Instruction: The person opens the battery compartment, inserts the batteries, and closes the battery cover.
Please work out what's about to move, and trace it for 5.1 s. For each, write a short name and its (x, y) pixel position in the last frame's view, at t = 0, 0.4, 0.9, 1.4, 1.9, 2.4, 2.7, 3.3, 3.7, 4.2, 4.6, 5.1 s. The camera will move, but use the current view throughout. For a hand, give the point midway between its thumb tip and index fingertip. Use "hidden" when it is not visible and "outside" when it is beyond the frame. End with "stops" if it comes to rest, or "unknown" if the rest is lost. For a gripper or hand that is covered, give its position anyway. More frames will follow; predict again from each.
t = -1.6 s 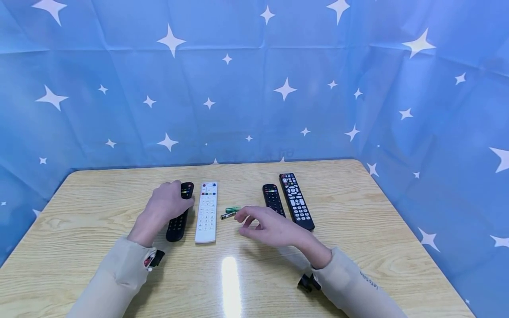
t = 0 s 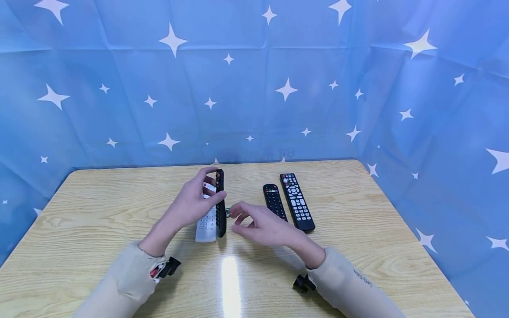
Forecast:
black rounded remote control: (220, 203) (225, 202) (226, 195) (226, 194) (228, 194) (230, 195) (231, 195) (233, 194) (231, 194) (228, 193) (226, 194) (218, 191)
black battery cover: hidden hidden hidden (234, 212) (237, 212) (239, 212) (240, 212) (241, 211) (242, 209) (243, 207) (246, 203) (247, 209)
left hand: (228, 181) (228, 179) (227, 176) (226, 177) (226, 179) (228, 177) (229, 176) (231, 176) (231, 177) (228, 176) (226, 177) (217, 175)
right hand: (237, 221) (234, 216) (235, 211) (234, 211) (237, 213) (238, 213) (239, 213) (241, 213) (244, 208) (244, 205) (247, 202) (247, 209)

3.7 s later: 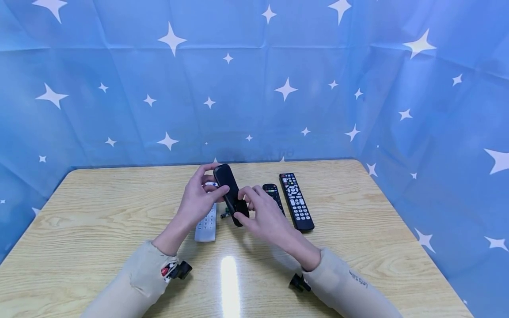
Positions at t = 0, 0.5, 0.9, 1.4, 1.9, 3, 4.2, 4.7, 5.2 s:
black rounded remote control: (230, 193) (228, 193) (226, 193) (217, 191) (214, 189) stops
black battery cover: (242, 208) (242, 206) (245, 203) (246, 208) (248, 224) (253, 230) stops
green battery: (232, 209) (232, 209) (232, 209) (232, 209) (232, 209) (232, 209) (231, 207) (236, 204) (239, 197)
left hand: (230, 176) (227, 176) (225, 177) (217, 174) (213, 172) stops
right hand: (243, 207) (243, 205) (246, 202) (246, 209) (247, 226) (244, 210) (239, 206) (240, 207) (240, 200)

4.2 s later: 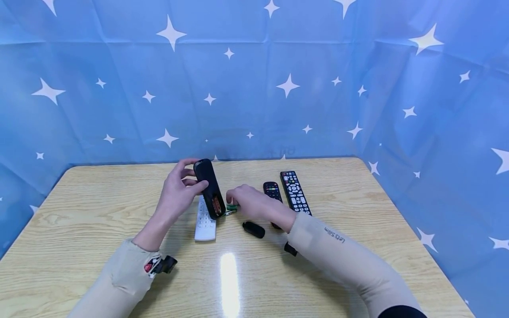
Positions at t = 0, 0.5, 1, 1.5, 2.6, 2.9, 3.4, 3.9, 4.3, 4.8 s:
green battery: (232, 207) (237, 204) (241, 196) (237, 193) (229, 200) (226, 203) stops
right hand: (239, 205) (240, 206) (241, 198) (242, 194) (233, 198) (232, 199) (231, 198) stops

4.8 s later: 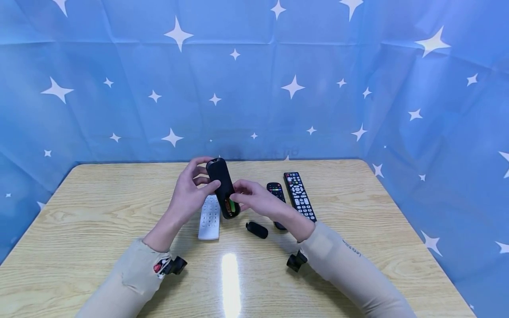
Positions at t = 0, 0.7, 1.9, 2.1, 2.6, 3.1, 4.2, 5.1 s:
green battery: (232, 206) (233, 209) (236, 212) (235, 212) (229, 209) (222, 207) stops
black and silver battery: (235, 212) (235, 212) (235, 212) (235, 212) (235, 212) (235, 212) (235, 211) (238, 201)
right hand: (234, 195) (235, 197) (235, 197) (235, 198) (237, 196) (241, 205) (243, 212) (246, 204)

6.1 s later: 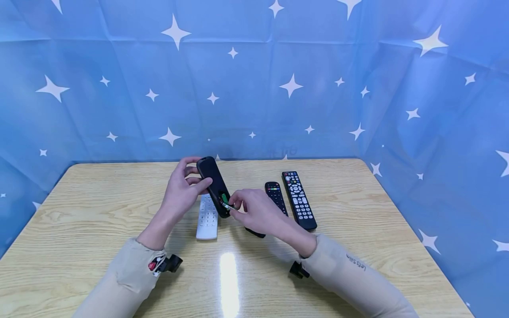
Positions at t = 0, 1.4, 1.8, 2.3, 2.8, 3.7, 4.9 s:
right hand: (236, 209) (232, 214) (233, 205) (235, 198) stops

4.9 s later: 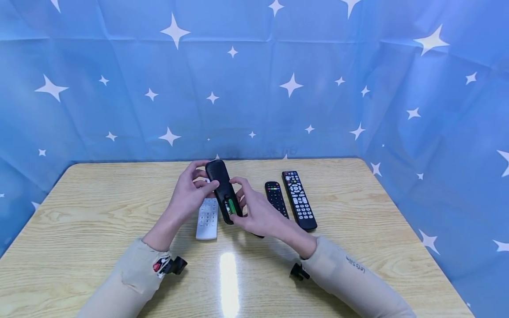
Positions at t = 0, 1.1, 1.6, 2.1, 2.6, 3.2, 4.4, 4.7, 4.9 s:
black battery cover: (258, 235) (254, 230) (253, 229) (253, 231) (252, 229) (242, 219) (230, 220) stops
right hand: (236, 199) (253, 223) (257, 229) (256, 228) (253, 223) (245, 215) (239, 214) (239, 212) (240, 208)

